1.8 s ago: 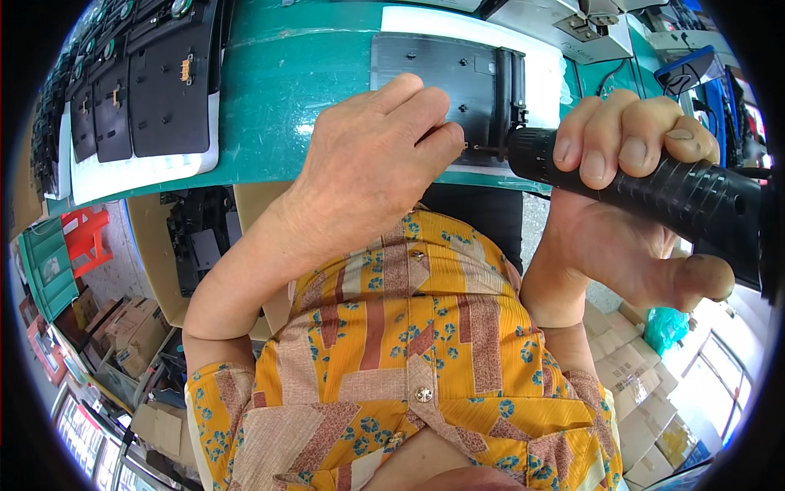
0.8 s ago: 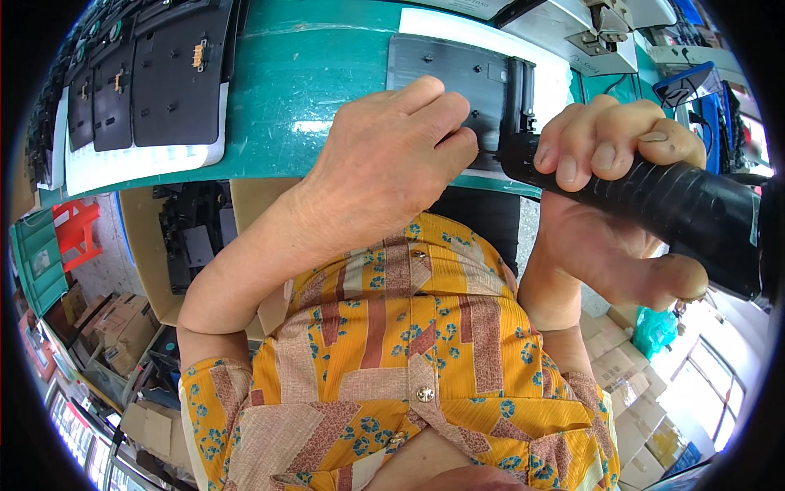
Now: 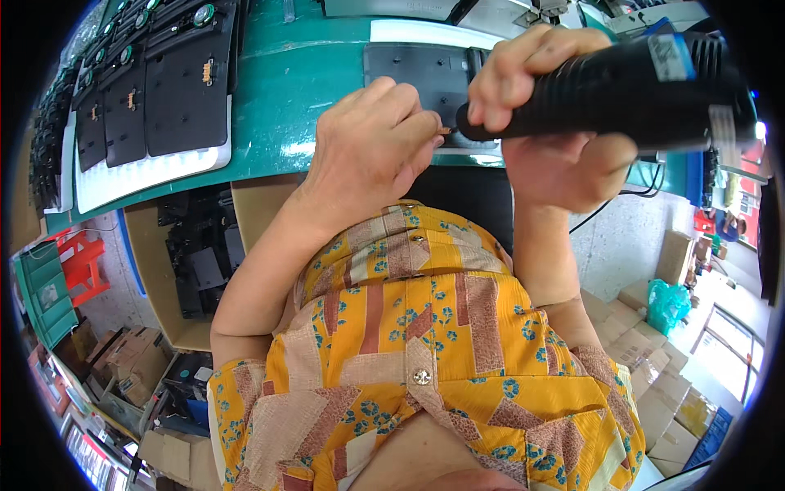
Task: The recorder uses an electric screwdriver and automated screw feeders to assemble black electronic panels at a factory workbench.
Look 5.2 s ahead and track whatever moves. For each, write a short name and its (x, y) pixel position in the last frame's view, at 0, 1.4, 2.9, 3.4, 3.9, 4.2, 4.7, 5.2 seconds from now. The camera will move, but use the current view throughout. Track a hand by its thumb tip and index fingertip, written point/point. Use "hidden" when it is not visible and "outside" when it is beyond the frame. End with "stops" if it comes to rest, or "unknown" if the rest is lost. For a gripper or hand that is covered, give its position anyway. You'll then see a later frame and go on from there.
black electric screwdriver: (601, 96) (571, 144) (646, 148) (654, 165) (662, 173) (691, 190) (688, 190) (677, 163)
left hand: (428, 142)/(422, 135) (437, 154)/(426, 151) (445, 142)/(433, 135) (434, 147)/(429, 143) (436, 165)/(437, 153) (421, 156)/(423, 147) (417, 147)/(427, 134) (394, 151)/(408, 137)
right hand: (648, 213)/(545, 61) (528, 181)/(525, 109) (660, 207)/(633, 88) (668, 218)/(638, 120) (681, 234)/(632, 130) (697, 247)/(679, 156) (699, 214)/(686, 157) (693, 188)/(683, 138)

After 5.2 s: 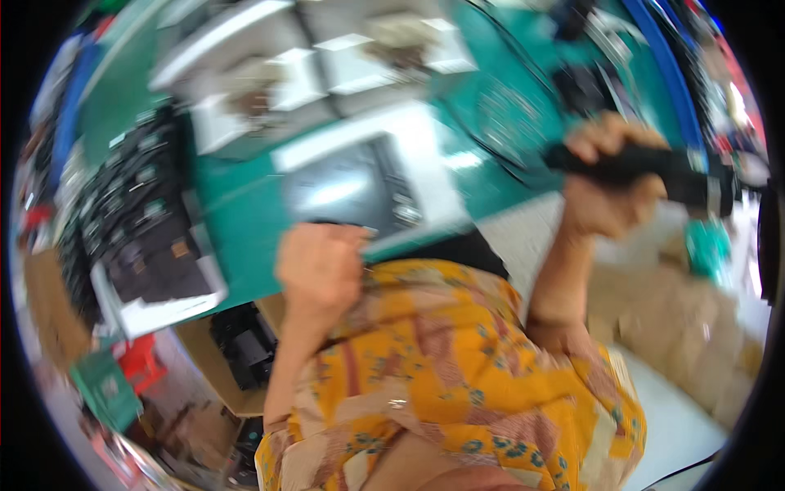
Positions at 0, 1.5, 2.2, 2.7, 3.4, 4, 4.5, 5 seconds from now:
black electric screwdriver: (638, 169) (643, 184) (565, 218) (496, 247) (492, 245) (456, 269) (418, 282) (419, 253)
left hand: (356, 249)/(360, 238) (368, 236)/(369, 225) (398, 250)/(402, 239) (390, 253)/(396, 247) (397, 260)/(387, 257) (393, 262)/(385, 256) (394, 263)/(385, 256) (373, 256)/(364, 246)
right hand: (663, 192)/(641, 136) (663, 220)/(637, 144) (670, 297)/(594, 176) (629, 311)/(501, 164) (634, 343)/(523, 204) (588, 391)/(463, 248) (544, 428)/(391, 279) (552, 393)/(390, 234)

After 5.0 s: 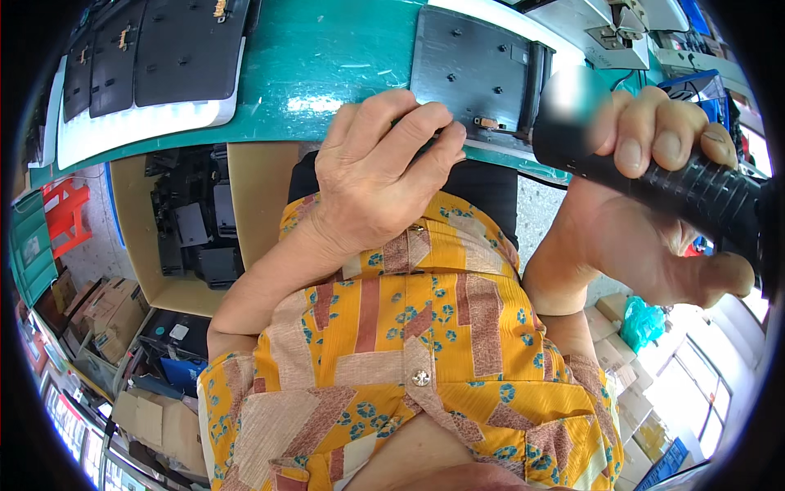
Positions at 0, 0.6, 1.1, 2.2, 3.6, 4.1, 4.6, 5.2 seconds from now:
black electric screwdriver: (650, 179) (650, 164) (636, 164) (671, 175) (667, 204) (671, 206) (657, 183) (677, 168)
black plastic panel with copper clip: (481, 76) (481, 76) (481, 76) (481, 76) (481, 76) (471, 70) (535, 122) (152, 262)
left hand: (443, 151)/(457, 132) (446, 152)/(466, 135) (442, 152)/(461, 135) (464, 145)/(479, 129) (410, 124)/(452, 101) (439, 119)/(487, 31) (493, 161)/(521, 74) (181, 286)/(154, 247)
right hand: (716, 357)/(731, 162) (716, 322)/(706, 129) (701, 331)/(688, 114) (722, 313)/(701, 125) (698, 281)/(694, 173) (674, 265)/(675, 157) (691, 219)/(669, 146) (710, 178)/(676, 128)

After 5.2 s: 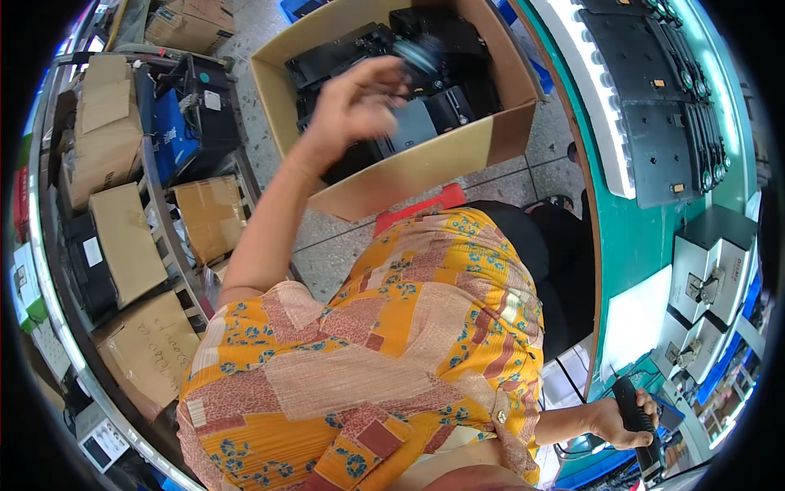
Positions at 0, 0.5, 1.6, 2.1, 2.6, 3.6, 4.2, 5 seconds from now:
black electric screwdriver: (638, 425) (644, 425) (650, 426) (647, 424) (641, 427) (634, 426) (634, 456) (626, 469)
black plastic panel with copper clip: (399, 74) (429, 92) (460, 84) (473, 93) (476, 50) hidden hidden hidden
left hand: (393, 125)/(410, 71) (435, 108)/(407, 72) (433, 101)/(436, 104) (439, 69)/(448, 73) (466, 36)/(468, 22) (489, 82)/(496, 70) (482, 77)/(478, 72) (595, 338)/(639, 327)
right hand: (650, 438)/(652, 410) (662, 432)/(658, 412) (670, 426)/(663, 410) (666, 430)/(661, 410) (658, 433)/(655, 413) (644, 432)/(649, 416) (637, 463)/(649, 452) outside/(638, 468)

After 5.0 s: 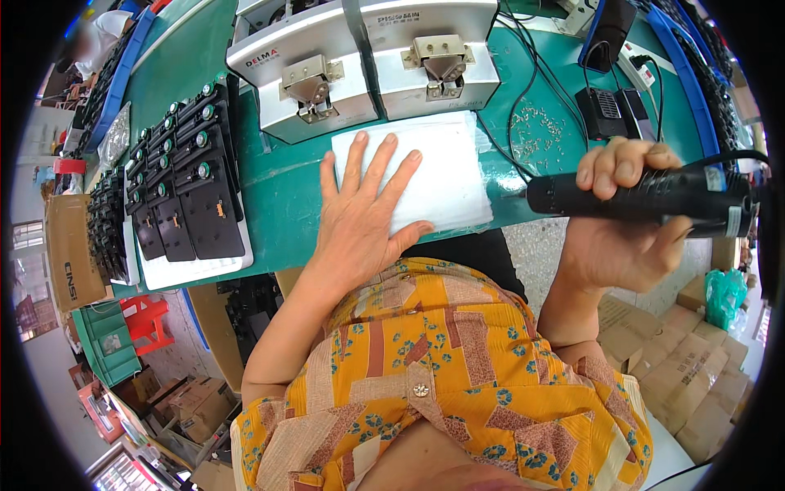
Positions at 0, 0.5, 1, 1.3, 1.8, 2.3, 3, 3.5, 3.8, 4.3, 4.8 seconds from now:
black electric screwdriver: (640, 199) (596, 76) (499, 102) (516, 70) (527, 73) (550, 96) (539, 86) (529, 25) (540, 26) (515, 6) (534, 1)
left hand: (425, 226)/(415, 158) (361, 176)/(344, 138) (353, 184)/(317, 147) (356, 184)/(321, 148) unknown
right hand: (687, 256)/(655, 156) (699, 177)/(625, 26) (520, 246)/(496, 54) (591, 182)/(512, 27) (615, 205)/(523, 12) (642, 239)/(559, 27) (625, 225)/(553, 21) (578, 29)/outside (623, 70)/outside outside outside

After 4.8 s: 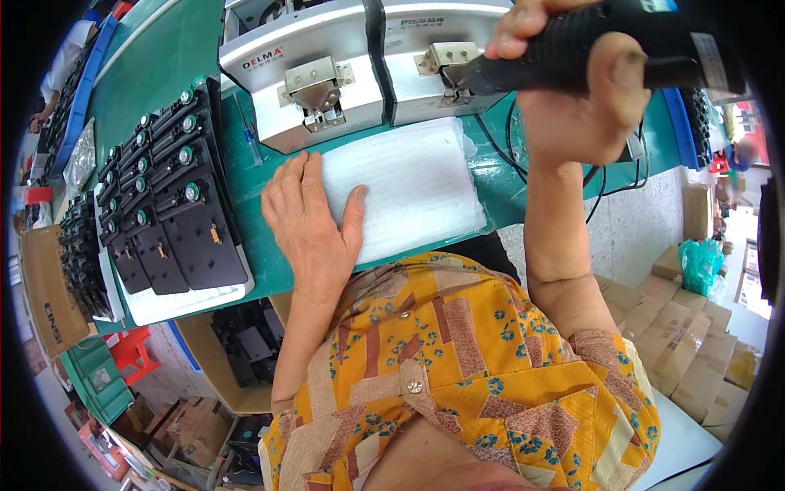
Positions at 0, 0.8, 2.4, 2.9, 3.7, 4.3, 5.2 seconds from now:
black electric screwdriver: (601, 52) (532, 50) (577, 33) (580, 69) (536, 88) (541, 89) (550, 107)
left hand: (358, 190)/(317, 157) (357, 189)/(318, 157) (365, 195)/(315, 160) (363, 211)/(336, 183) (370, 216)/(364, 198) stops
right hand: (613, 28)/outside (594, 47)/(533, 0) (581, 53)/(529, 0) (582, 141)/(543, 42) (526, 145)/(568, 92) (542, 153)/(580, 83) (559, 158)/(599, 96)

